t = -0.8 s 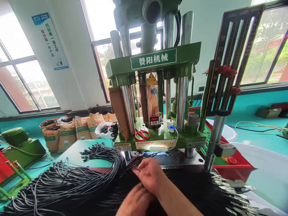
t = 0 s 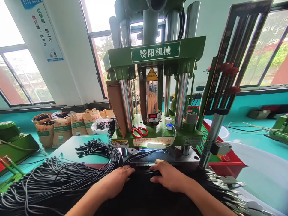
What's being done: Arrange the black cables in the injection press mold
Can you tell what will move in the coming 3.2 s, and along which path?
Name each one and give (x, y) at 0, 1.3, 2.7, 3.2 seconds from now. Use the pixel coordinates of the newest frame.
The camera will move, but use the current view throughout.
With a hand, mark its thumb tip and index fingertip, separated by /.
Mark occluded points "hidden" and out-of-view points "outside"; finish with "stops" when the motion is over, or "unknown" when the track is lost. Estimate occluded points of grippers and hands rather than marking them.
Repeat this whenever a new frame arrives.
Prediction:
bunch of black cables: (142, 170) (139, 170) (145, 169) (152, 169)
left hand: (128, 178)/(138, 172) (128, 171)/(134, 170) (136, 170)/(139, 168) (135, 172)/(137, 169)
right hand: (152, 180)/(149, 170) (146, 175)/(148, 175) (150, 172)/(150, 171) (176, 168)/(174, 167)

